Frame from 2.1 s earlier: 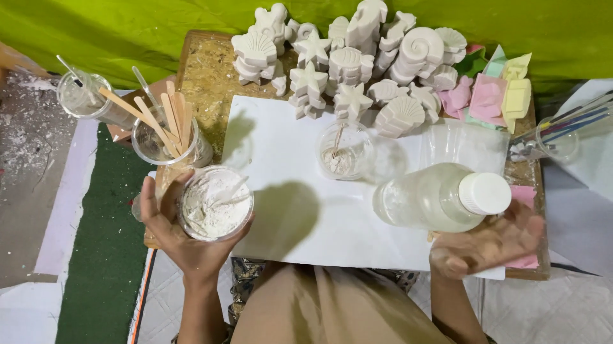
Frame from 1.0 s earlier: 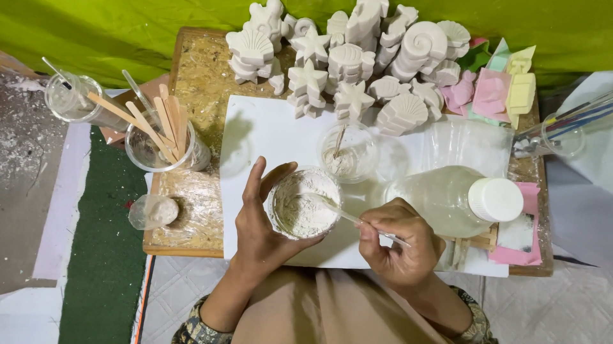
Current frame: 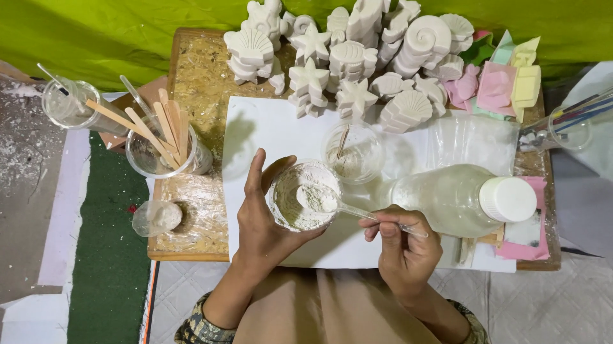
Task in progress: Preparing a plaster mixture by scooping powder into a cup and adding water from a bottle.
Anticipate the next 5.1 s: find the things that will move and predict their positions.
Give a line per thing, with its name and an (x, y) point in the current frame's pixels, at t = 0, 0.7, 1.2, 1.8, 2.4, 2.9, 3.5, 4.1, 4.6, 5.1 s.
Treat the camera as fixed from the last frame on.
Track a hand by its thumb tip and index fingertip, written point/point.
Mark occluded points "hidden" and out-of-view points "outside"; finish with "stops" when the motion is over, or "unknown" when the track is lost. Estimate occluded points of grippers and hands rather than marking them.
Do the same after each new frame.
clear plastic cup of white plaster powder: (305, 196) (306, 196) (307, 193) (300, 183) (275, 178) (274, 178) (278, 179) (257, 186) (210, 208) (190, 210)
clear plastic spoon: (356, 211) (349, 212) (346, 210) (375, 200) (380, 188) (377, 188) (379, 191) (291, 209) (241, 218) (220, 217)
left hand: (328, 220)/(258, 155) (329, 216)/(261, 152) (329, 216)/(260, 151) (323, 206)/(253, 143) (301, 198)/(221, 138) (299, 198)/(218, 139) (303, 199)/(224, 139) (289, 202)/(199, 152) (247, 215)/(151, 185) (227, 214)/(141, 196)
right hand: (386, 223)/(380, 219) (378, 225)/(368, 220) (371, 225)/(359, 220) (402, 226)/(395, 219) (391, 216)/(387, 202) (385, 211)/(381, 199) (390, 219)/(385, 207) (309, 222)/(295, 216) (257, 233)/(265, 176) (236, 224)/(222, 189)

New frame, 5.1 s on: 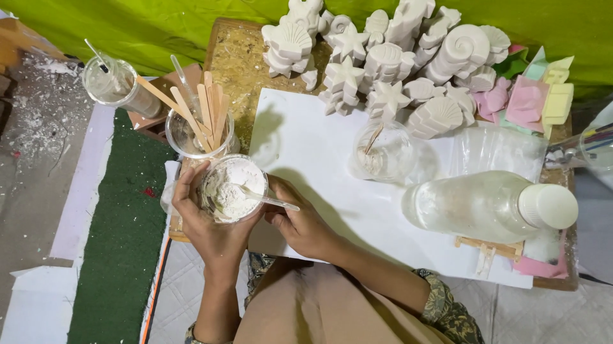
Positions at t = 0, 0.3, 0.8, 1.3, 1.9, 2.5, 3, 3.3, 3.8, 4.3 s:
clear plastic cup of white plaster powder: (233, 189) (223, 190) (219, 191) (229, 188) stops
clear plastic spoon: (262, 198) (252, 200) (248, 206) (256, 203) stops
clear plastic water bottle: (483, 205) (483, 205) (483, 205) (483, 205) (472, 203) (455, 229) (450, 229) (458, 223) (451, 192) (452, 187)
white bottle cap: (550, 205) (550, 205) (550, 205) (550, 205) (513, 203) (503, 208) (488, 206) (485, 200) (469, 155) (473, 159)
left hand: (261, 198)/(188, 171) (255, 201)/(182, 170) (250, 210)/(174, 168) (213, 266)/(178, 264) (504, 207)/(516, 181) (487, 223)/(521, 192) (469, 210)/(512, 192) (477, 214)/(502, 181) (501, 180)/(463, 137) (470, 175)/(485, 131)
right hand: (268, 210)/(258, 173) (257, 215)/(251, 176) (267, 220)/(265, 177) (475, 278)/(569, 282) (484, 216)/(466, 190) (420, 245)/(448, 198) (412, 245)/(439, 199) (414, 235)/(447, 191) (420, 217)/(480, 169) (417, 212)/(475, 160)

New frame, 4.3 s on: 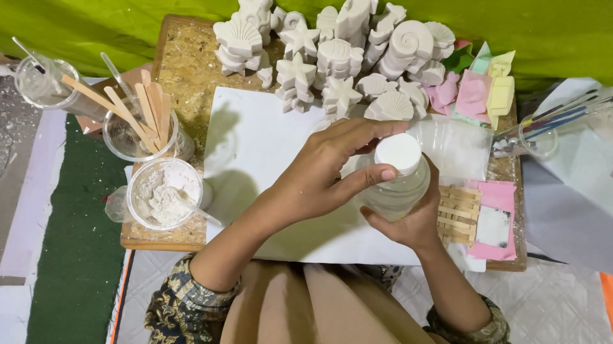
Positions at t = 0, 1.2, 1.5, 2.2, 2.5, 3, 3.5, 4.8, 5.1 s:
clear plastic water bottle: (394, 182) (399, 184) (402, 184) (399, 186) (400, 186) (401, 188) (401, 187) (409, 176) (404, 178)
white bottle cap: (397, 154) (421, 167) (426, 168) (429, 169) (434, 170) (436, 172) (436, 172) (358, 227) (358, 231)
left hand: (393, 170)/(406, 126) (423, 195)/(441, 132) (435, 202)/(447, 142) (432, 204)/(448, 145) (433, 204)/(456, 131) (435, 203)/(454, 125) (434, 200)/(455, 145) (358, 232)/(367, 176) (361, 238)/(365, 178)
right hand: (365, 208)/(415, 154) (365, 210)/(406, 155) (367, 209)/(405, 157) (368, 214)/(390, 180) (365, 214)/(390, 173) (367, 214)/(415, 158) (370, 216)/(419, 160) (379, 207)/(424, 154) (377, 212)/(417, 150)

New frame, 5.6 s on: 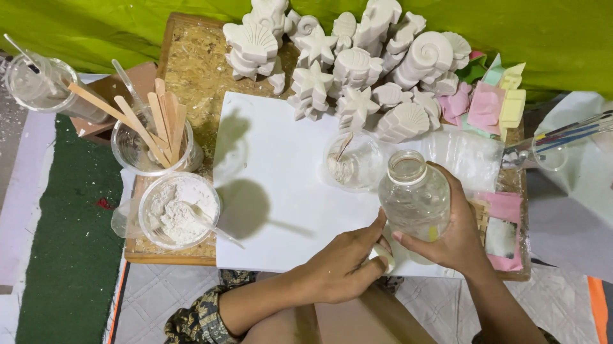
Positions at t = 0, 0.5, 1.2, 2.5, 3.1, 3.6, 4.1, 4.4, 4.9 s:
clear plastic water bottle: (415, 198) (418, 201) (421, 205) (419, 205) (425, 201) (404, 226) (339, 243) (315, 233) (276, 192)
white bottle cap: (381, 258) (385, 262) (390, 264) (389, 264) (387, 265) (360, 237) (346, 241) (315, 224) (250, 194)
left hand: (380, 262)/(391, 201) (385, 264)/(403, 222) (388, 266)/(407, 237) (387, 268)/(404, 240) (390, 275)/(389, 204) (368, 268)/(366, 209) (365, 272)/(355, 224) (328, 259)/(330, 214) (284, 218)/(269, 194)
right hand: (396, 233)/(429, 165) (403, 239)/(430, 169) (410, 244)/(431, 168) (408, 243)/(427, 166) (403, 238)/(439, 170) (370, 263)/(420, 201) (313, 259)/(334, 226) (272, 249)/(297, 198) (238, 215)/(299, 164)

